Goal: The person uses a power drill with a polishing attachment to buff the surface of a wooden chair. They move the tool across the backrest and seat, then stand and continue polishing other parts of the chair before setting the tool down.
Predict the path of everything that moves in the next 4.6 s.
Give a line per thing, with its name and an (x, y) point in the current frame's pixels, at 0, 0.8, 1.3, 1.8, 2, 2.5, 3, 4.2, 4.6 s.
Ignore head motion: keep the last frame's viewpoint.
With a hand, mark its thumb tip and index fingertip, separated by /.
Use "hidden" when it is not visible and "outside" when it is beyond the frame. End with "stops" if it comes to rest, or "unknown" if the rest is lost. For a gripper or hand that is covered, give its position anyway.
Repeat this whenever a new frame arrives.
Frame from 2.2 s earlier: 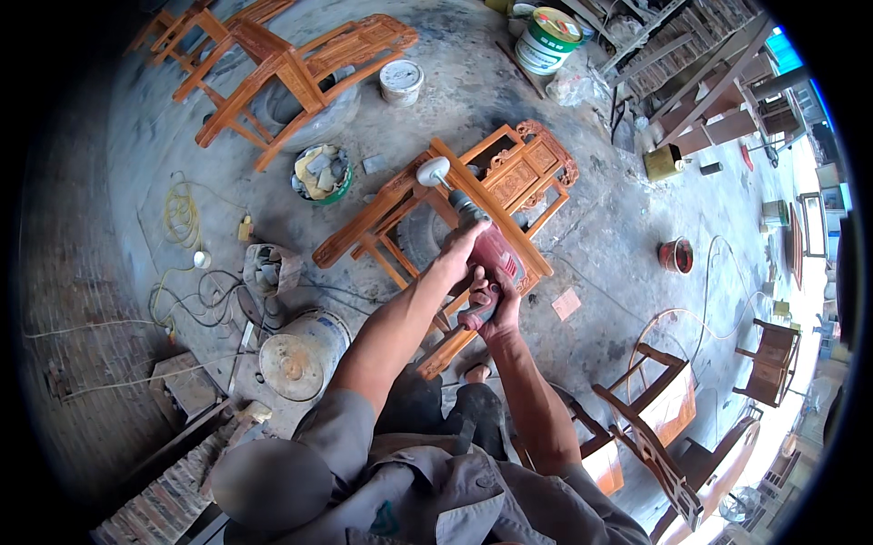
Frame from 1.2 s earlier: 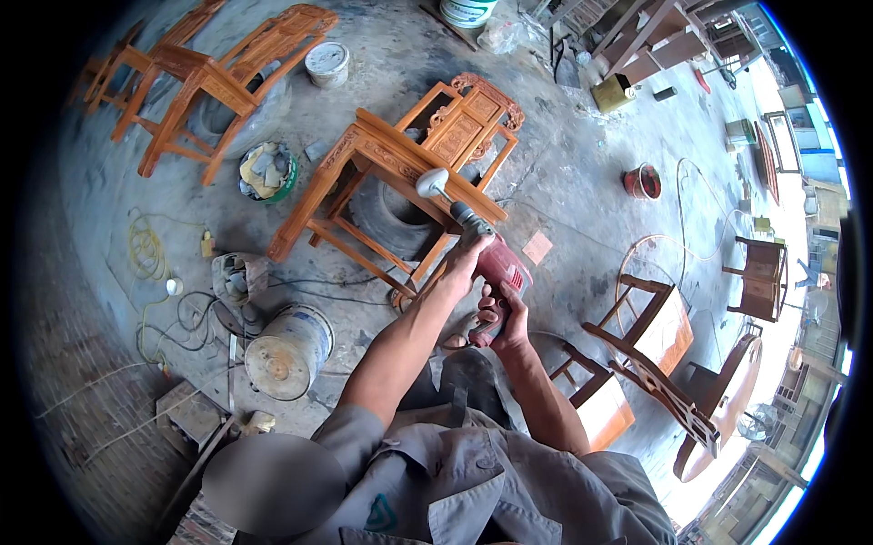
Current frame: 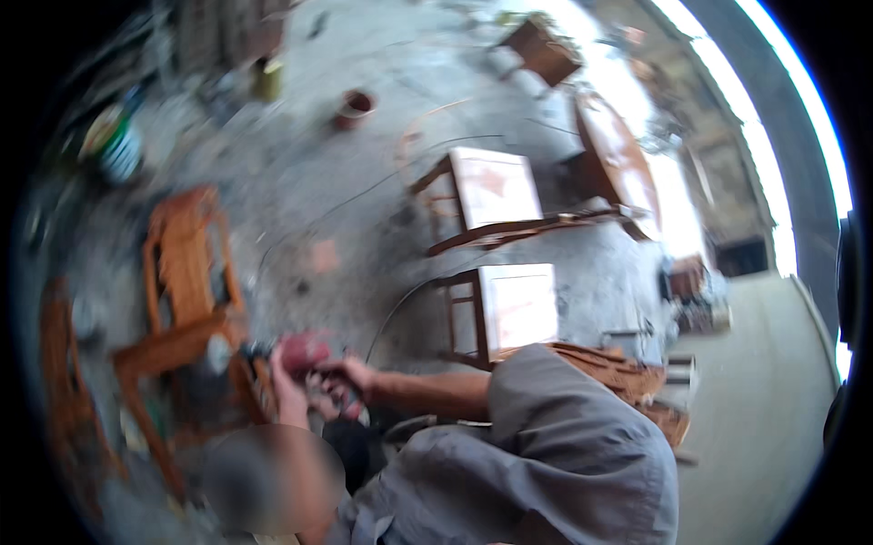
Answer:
red power drill with polishing wheel: (297, 354) (311, 327) (336, 380) (345, 406) (348, 401) (322, 345) (339, 279) (251, 269) (254, 275)
left hand: (280, 343)/(300, 337) (353, 480)/(361, 485) (325, 432)/(333, 424) (322, 417)/(326, 398) (326, 408)/(328, 394) (298, 345)/(308, 338) (308, 475)/(295, 479) (147, 321)/(148, 322) (146, 321)/(148, 323)
right hand: (324, 365)/(321, 376) (340, 337)/(336, 345) (367, 382)/(363, 390) (372, 403)/(369, 408) (377, 399)/(373, 404) (349, 351)/(346, 358) (378, 302)/(358, 303) (267, 265)/(266, 272) (270, 273)/(268, 279)

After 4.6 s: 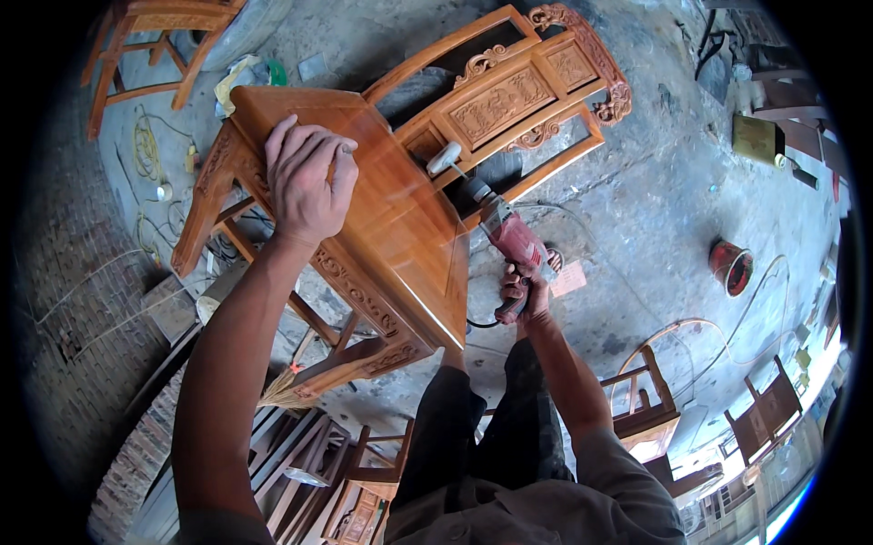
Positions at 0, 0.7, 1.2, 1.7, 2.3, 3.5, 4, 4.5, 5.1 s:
red power drill with polishing wheel: (513, 237) (503, 221) (501, 217) (488, 201) (508, 228) (546, 201) (542, 200) (566, 168) (564, 141)
right hand: (522, 269)/(512, 261) (514, 255)/(505, 249) (514, 250)/(506, 245) (500, 232)/(489, 225) (522, 258)/(512, 252) (564, 222)/(550, 226) (558, 219)/(544, 222) (576, 188)/(562, 192) (578, 167)/(560, 171)

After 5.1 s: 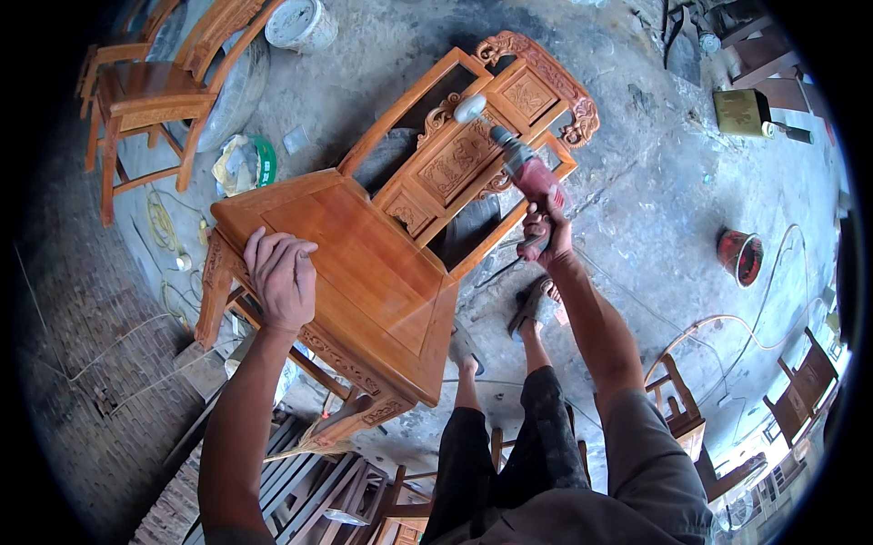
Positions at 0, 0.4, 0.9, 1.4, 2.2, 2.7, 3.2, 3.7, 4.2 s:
red power drill with polishing wheel: (532, 177) (504, 212) (539, 153) (519, 147) (523, 168) (565, 226) (572, 233) (581, 238) (556, 253)
right hand: (550, 200)/(534, 208) (528, 226)/(512, 234) (558, 170)/(544, 174) (538, 160)/(522, 166) (542, 189)/(529, 198) (584, 245)/(570, 251) (588, 253)/(572, 258) (598, 258)/(583, 265) (574, 272)/(560, 278)

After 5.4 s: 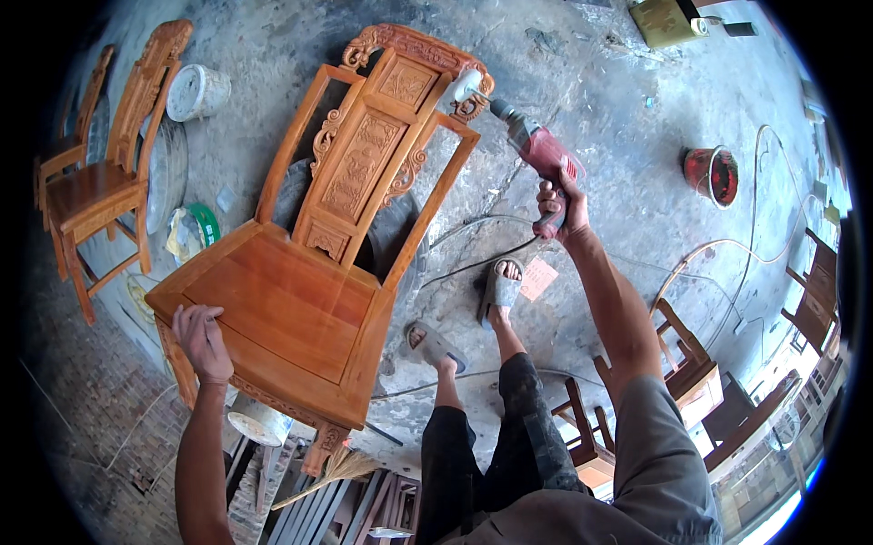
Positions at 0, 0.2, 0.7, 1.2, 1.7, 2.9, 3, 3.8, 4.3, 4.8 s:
red power drill with polishing wheel: (543, 151) (539, 145) (546, 150) (543, 168) (543, 125) (523, 102) (521, 102) (497, 88) (454, 58) (458, 66)
right hand: (565, 167)/(550, 172) (560, 159)/(545, 167) (569, 166)/(553, 174) (567, 183)/(547, 190) (564, 143)/(546, 148) (543, 119)/(528, 126) (543, 118)/(528, 125) (515, 99)/(504, 107) (472, 67)/(462, 78) (479, 73)/(467, 85)

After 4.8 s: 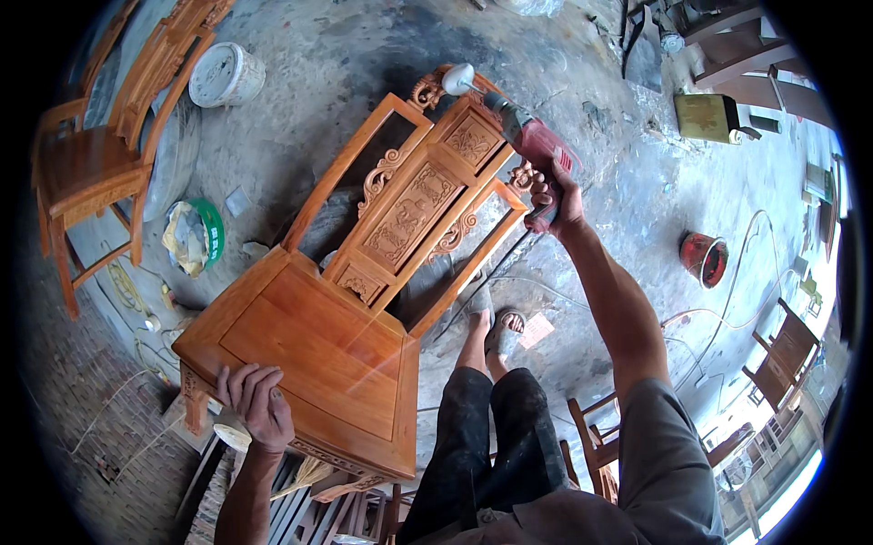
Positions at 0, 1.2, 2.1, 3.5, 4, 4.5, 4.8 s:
red power drill with polishing wheel: (536, 143) (513, 144) (527, 190) (560, 212) (551, 229) (549, 231) (548, 239)
right hand: (555, 157)/(539, 165) (530, 163)/(517, 170) (550, 207)/(533, 213) (577, 231)/(562, 236) (572, 247)/(554, 250) (566, 250)/(550, 255) (564, 258)/(548, 261)

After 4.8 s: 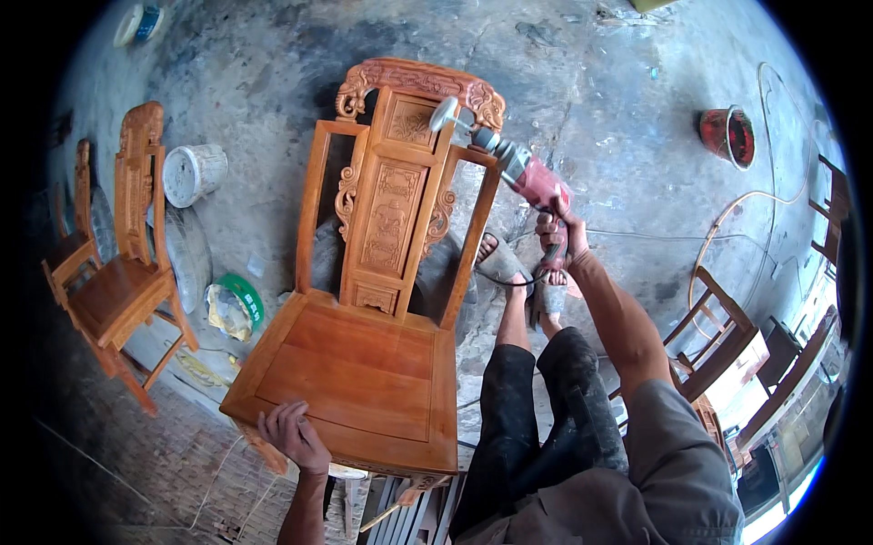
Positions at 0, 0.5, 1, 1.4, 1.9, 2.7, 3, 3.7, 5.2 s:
red power drill with polishing wheel: (536, 183) (500, 138) (583, 205) (612, 283) (607, 352) (543, 464) (537, 504) outside outside
left hand: (301, 417)/(305, 409) (301, 417)/(306, 407) (301, 419)/(303, 405) (297, 407)/(295, 398) (371, 384)/(365, 389) (539, 474)/(548, 468) (510, 501)/(522, 484) outside outside
right hand: (562, 195)/(546, 206) (529, 151)/(513, 163) (599, 228)/(576, 221) (627, 299)/(612, 289) (624, 361)/(605, 354) (574, 481)/(565, 457) (567, 514)/(529, 511) outside outside

